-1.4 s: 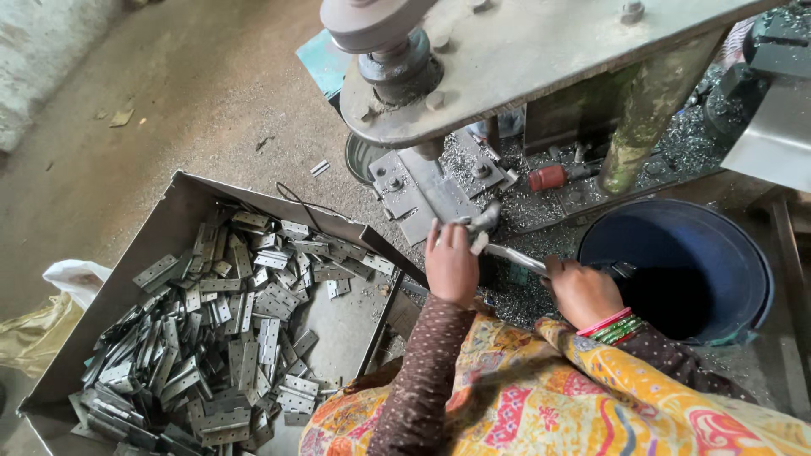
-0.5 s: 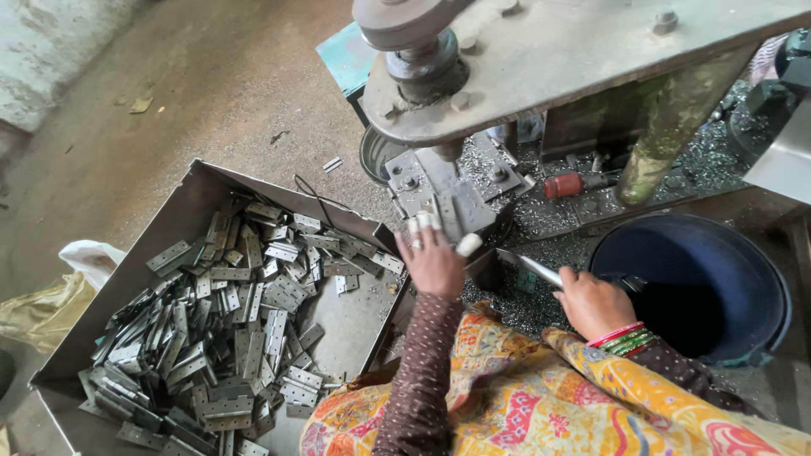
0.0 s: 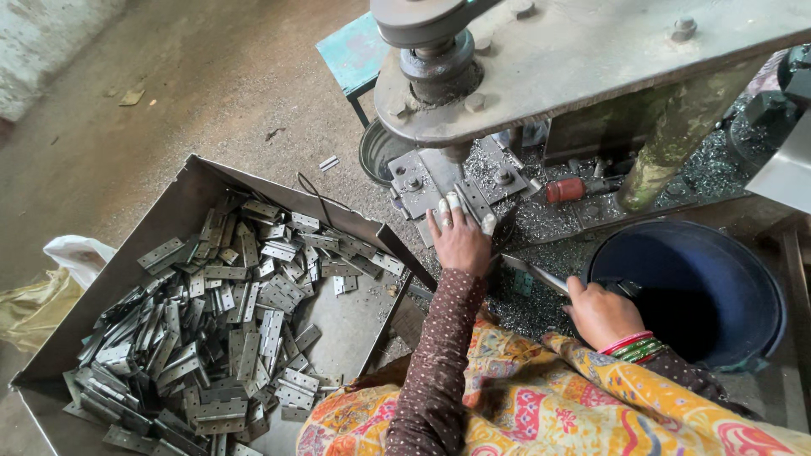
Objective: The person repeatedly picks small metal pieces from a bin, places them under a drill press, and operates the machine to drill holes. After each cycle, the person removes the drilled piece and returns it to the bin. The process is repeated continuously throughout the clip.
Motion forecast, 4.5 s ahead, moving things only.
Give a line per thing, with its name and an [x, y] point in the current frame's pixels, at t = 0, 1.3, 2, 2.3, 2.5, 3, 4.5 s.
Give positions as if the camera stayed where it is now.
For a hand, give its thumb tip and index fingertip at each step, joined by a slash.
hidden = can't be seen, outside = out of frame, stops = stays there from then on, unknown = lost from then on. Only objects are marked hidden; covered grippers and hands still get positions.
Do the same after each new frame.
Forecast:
metal drill press lever: [541, 275] [548, 278] [549, 276] [545, 287] [547, 281] [532, 288] [560, 256]
small steel hinge: [466, 203] [455, 178] [451, 174] [450, 170] [452, 171] [441, 161] [441, 161]
left hand: [481, 223]/[464, 213] [468, 209]/[462, 205] [472, 217]/[462, 210] [470, 218]/[464, 213] [469, 216]/[464, 206] [456, 234]/[452, 226] [321, 315]/[301, 312]
right hand: [565, 308]/[578, 293] [572, 323]/[585, 295] [569, 320]/[582, 293] [568, 330]/[575, 292] [569, 325]/[584, 296] [570, 327]/[591, 298] [574, 289]/[596, 291]

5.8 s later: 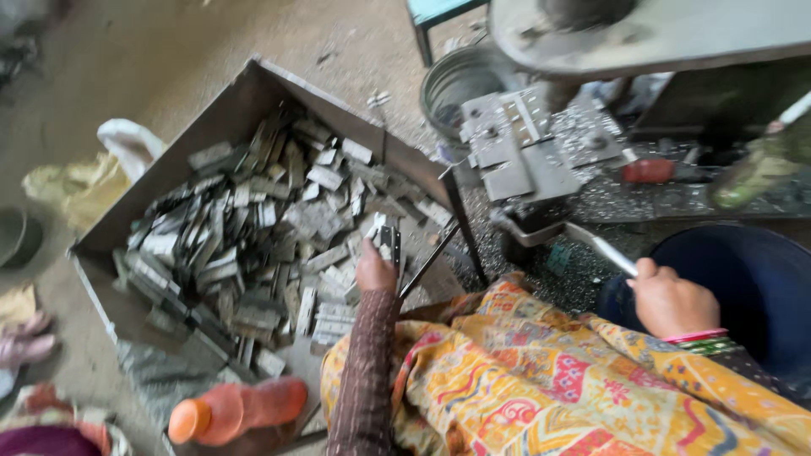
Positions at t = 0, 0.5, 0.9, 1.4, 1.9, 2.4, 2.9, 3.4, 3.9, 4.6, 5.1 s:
metal drill press lever: [608, 252] [599, 252] [601, 254] [599, 261] [594, 270] [597, 273] [598, 268] [606, 247] [604, 242] [605, 247] [597, 264]
small steel hinge: [385, 241] [526, 172] [539, 167] [535, 145] [531, 143] [526, 130] [514, 124] [534, 154] [544, 163] [537, 175] [536, 158]
left hand: [380, 258]/[370, 242] [533, 203]/[514, 178] [545, 191]/[534, 171] [536, 191]/[532, 185] [534, 177]/[527, 178] [533, 169]/[525, 172] [525, 159]/[521, 165] [543, 193]/[535, 181] [527, 189]/[532, 176] [545, 222]/[529, 190] [550, 180]/[529, 175]
right hand: [630, 279]/[652, 279] [626, 279]/[643, 280] [629, 282]/[644, 283] [596, 320]/[633, 296] [615, 319]/[631, 286] [617, 314]/[631, 284] [614, 316]/[635, 286] [621, 287]/[645, 271] [617, 281]/[642, 267] [619, 283]/[644, 271] [620, 313]/[641, 290]

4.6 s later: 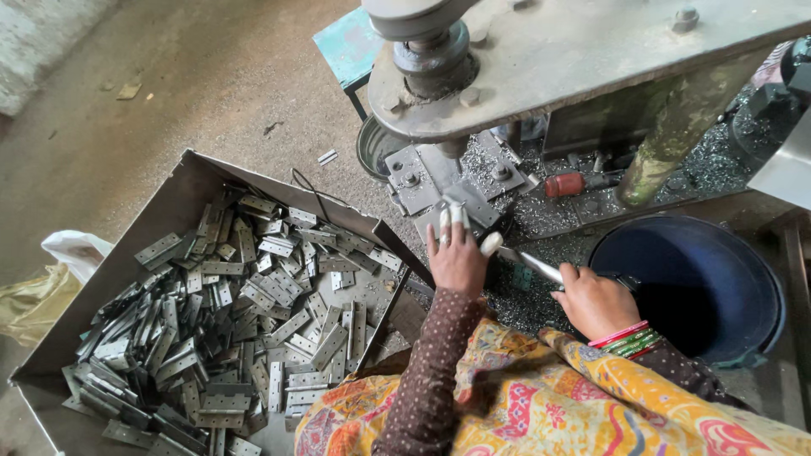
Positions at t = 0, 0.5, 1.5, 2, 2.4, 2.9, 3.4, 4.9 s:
metal drill press lever: [535, 265] [540, 279] [543, 272] [544, 284] [541, 286] [542, 285] [538, 284] [546, 265]
small steel hinge: [466, 209] [462, 194] [460, 190] [459, 183] [452, 174] [453, 172] [439, 166] [450, 153]
left hand: [481, 250]/[462, 223] [477, 211]/[460, 209] [476, 216]/[464, 219] [473, 217]/[463, 218] [466, 207]/[459, 207] [467, 209]/[460, 210] [469, 201]/[459, 210] [339, 316]/[334, 310]
right hand: [553, 295]/[571, 282] [568, 321]/[582, 297] [564, 318]/[578, 291] [572, 330]/[579, 293] [576, 321]/[579, 301] [564, 325]/[578, 289] [568, 328]/[576, 296] [568, 302]/[589, 290]

